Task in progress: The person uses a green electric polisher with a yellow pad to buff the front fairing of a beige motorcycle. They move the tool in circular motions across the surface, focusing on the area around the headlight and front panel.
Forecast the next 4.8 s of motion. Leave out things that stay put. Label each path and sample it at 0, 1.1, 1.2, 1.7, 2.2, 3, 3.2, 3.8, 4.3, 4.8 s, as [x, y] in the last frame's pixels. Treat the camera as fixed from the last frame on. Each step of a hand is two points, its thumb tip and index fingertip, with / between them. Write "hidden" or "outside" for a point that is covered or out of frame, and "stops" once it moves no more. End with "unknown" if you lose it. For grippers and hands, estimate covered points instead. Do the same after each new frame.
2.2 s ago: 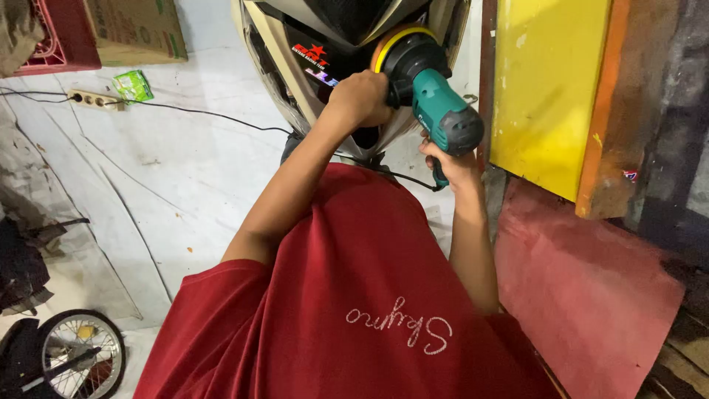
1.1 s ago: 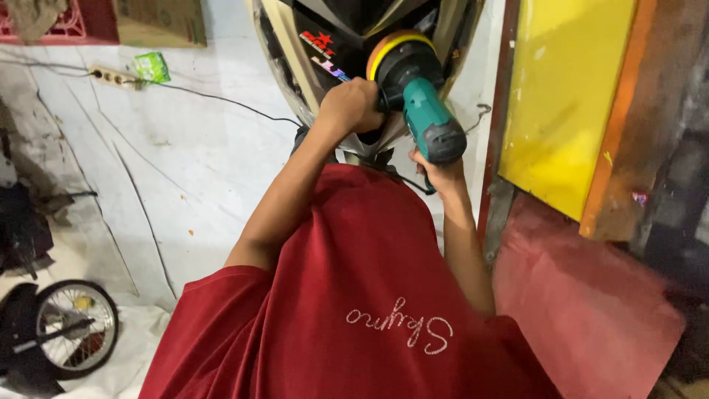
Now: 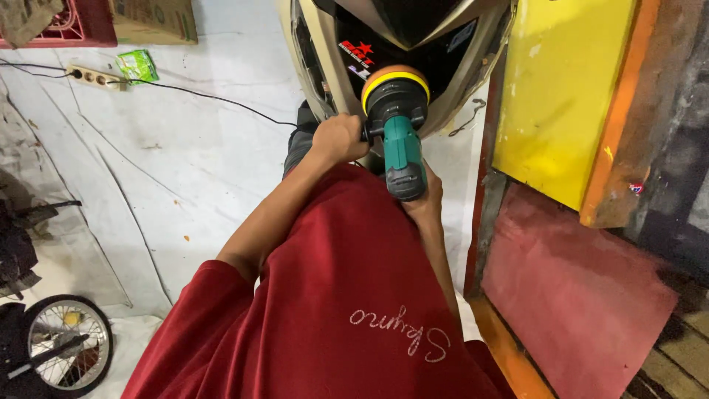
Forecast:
green electric polisher with yellow pad: [398, 126] [399, 123] [399, 123] [399, 117] [392, 110] stops
left hand: [363, 144]/[355, 135] [363, 138]/[355, 131] [363, 138]/[356, 132] [363, 136]/[354, 129] [357, 135]/[349, 127] [361, 130]/[352, 124] [359, 133]/[349, 126] [365, 128]/[353, 123] [361, 128]/[356, 121] [356, 129]/[355, 121]
right hand: [394, 175]/[408, 154] [390, 169]/[406, 144] [391, 167]/[407, 142] [396, 165]/[407, 136] [390, 163]/[405, 135] [388, 159]/[405, 138] [391, 161]/[407, 138] [391, 159]/[410, 140] stops

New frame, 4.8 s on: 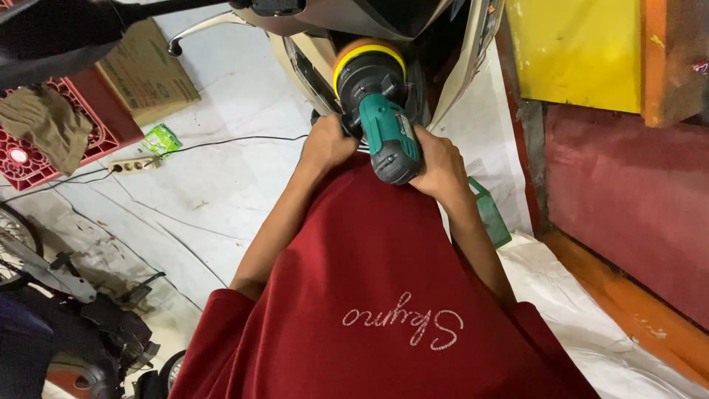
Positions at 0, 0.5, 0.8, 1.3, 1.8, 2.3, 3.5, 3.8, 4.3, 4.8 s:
green electric polisher with yellow pad: [377, 107] [387, 111] [391, 113] [392, 118] [396, 119] [395, 115] [394, 114] [392, 117] [391, 125] [387, 136]
left hand: [351, 138]/[347, 129] [358, 136]/[349, 130] [361, 134]/[351, 120] [362, 139]/[357, 131] [365, 138]/[353, 127] [362, 134]/[353, 124] [363, 135]/[350, 125] [361, 138]/[349, 132] [362, 145]/[352, 144] [364, 156]/[353, 157]
right hand: [392, 163]/[408, 138] [401, 163]/[409, 128] [403, 166]/[411, 134] [404, 171]/[412, 141] [407, 171]/[417, 145] [405, 167]/[414, 139] [405, 166]/[413, 145] [405, 166]/[411, 142] [408, 169]/[412, 144] [412, 175]/[412, 157]

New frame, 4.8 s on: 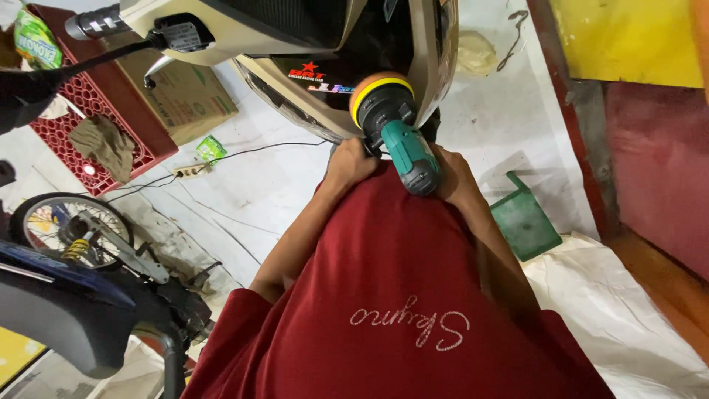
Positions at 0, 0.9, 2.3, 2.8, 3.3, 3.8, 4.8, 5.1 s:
green electric polisher with yellow pad: [394, 130] [380, 147] [377, 158] [375, 158] [373, 159] [374, 160] [388, 150] [398, 131]
left hand: [375, 152]/[365, 153] [378, 173]/[377, 161] [381, 178]/[374, 158] [374, 178]/[369, 162] [372, 182]/[365, 166] [375, 184]/[369, 166] [384, 175]/[381, 168] [396, 160]/[387, 139]
right hand: [420, 167]/[420, 149] [424, 182]/[421, 151] [421, 183]/[417, 167] [420, 183]/[416, 164] [420, 185]/[415, 166] [425, 182]/[417, 164] [432, 188]/[432, 165] [441, 178]/[440, 148]

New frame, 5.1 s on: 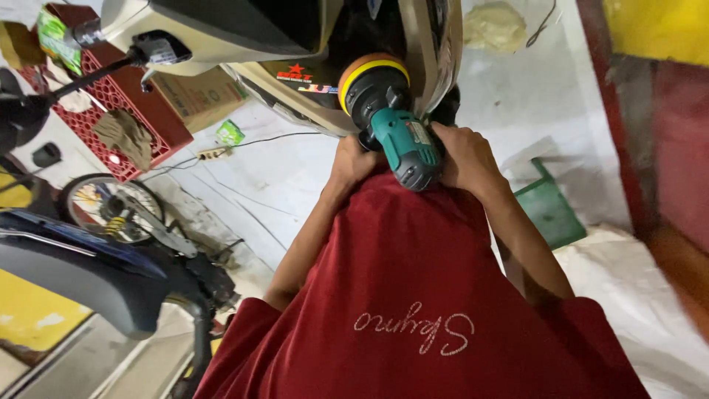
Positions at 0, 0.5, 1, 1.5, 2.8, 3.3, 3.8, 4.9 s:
green electric polisher with yellow pad: [388, 119] [390, 93] [394, 90] [403, 67] [429, 22] [429, 20] [416, 55] [383, 114]
left hand: [386, 149]/[378, 126] [379, 129]/[368, 127] [378, 126]/[369, 123] [385, 111]/[377, 111] [407, 76]/[395, 80] [408, 77]/[398, 86] [396, 104]/[384, 114] [377, 144]/[367, 139]
right hand: [433, 167]/[433, 135] [414, 144]/[413, 112] [415, 136]/[411, 106] [428, 114]/[429, 95] [455, 93]/[472, 61] [458, 98]/[473, 67] [450, 116]/[462, 94] [411, 153]/[413, 135]

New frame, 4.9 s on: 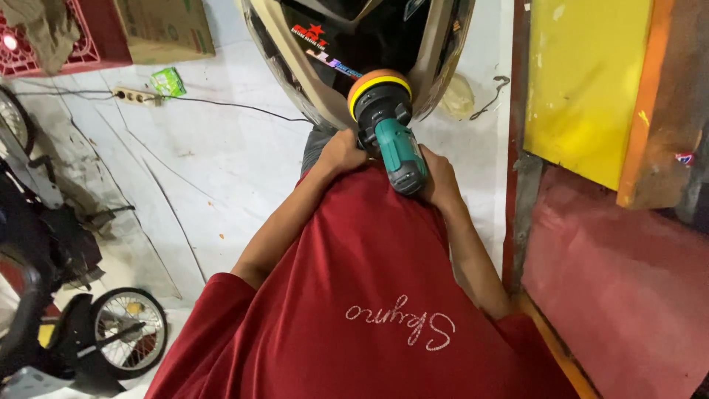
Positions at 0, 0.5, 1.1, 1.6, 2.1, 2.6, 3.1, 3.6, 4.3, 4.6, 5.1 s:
green electric polisher with yellow pad: [388, 129] [381, 119] [386, 120] [389, 120] [391, 121] [401, 120] [402, 119] [400, 114] stops
left hand: [371, 154]/[359, 147] [365, 147]/[358, 142] [372, 144]/[363, 142] [378, 139]/[368, 141] [380, 141]/[368, 140] [378, 144]/[371, 141] [377, 143]/[372, 139] [377, 142]/[372, 137] [375, 142]/[368, 136] stops
right hand: [406, 171]/[411, 156] [407, 168]/[412, 144] [409, 166]/[406, 141] [407, 165]/[407, 142] [410, 170]/[411, 140] [429, 168]/[424, 139] [412, 166]/[414, 135] [408, 167]/[413, 141] [407, 166]/[414, 137] [400, 165]/[405, 137] [400, 169]/[407, 139]

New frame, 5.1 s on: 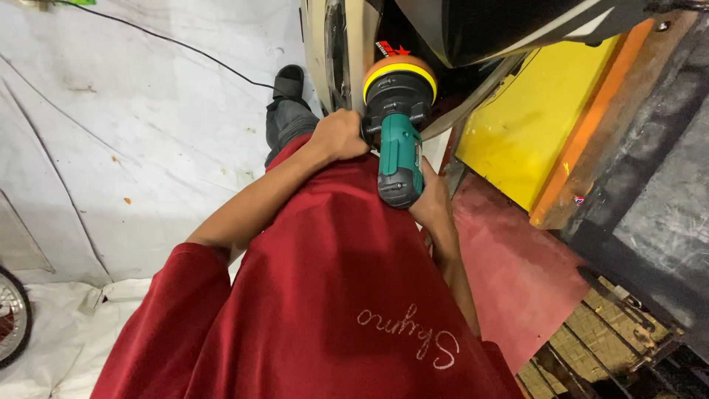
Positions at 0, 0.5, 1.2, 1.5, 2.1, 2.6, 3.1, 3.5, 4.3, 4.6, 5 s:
green electric polisher with yellow pad: [398, 125] [397, 124] [397, 120] [395, 117] [394, 120] [388, 121] [386, 129] [386, 137] [379, 142] [374, 142] [369, 142]
left hand: [359, 144]/[352, 135] [363, 142]/[354, 133] [364, 138]/[354, 130] [366, 141]/[357, 129] [369, 138]/[355, 123] [365, 142]/[351, 124] [357, 146]/[342, 131] [360, 152]/[345, 136] [361, 157]/[360, 147] [359, 159]/[355, 148] [350, 156]/[349, 147]
right hand: [393, 184]/[405, 156] [388, 185]/[405, 157] [390, 184]/[407, 158] [392, 181]/[407, 148] [389, 184]/[404, 161] [392, 186]/[402, 162] [396, 186]/[401, 159] [398, 191]/[403, 164] [389, 195]/[395, 166] [388, 191]/[391, 167] [385, 190]/[386, 169]

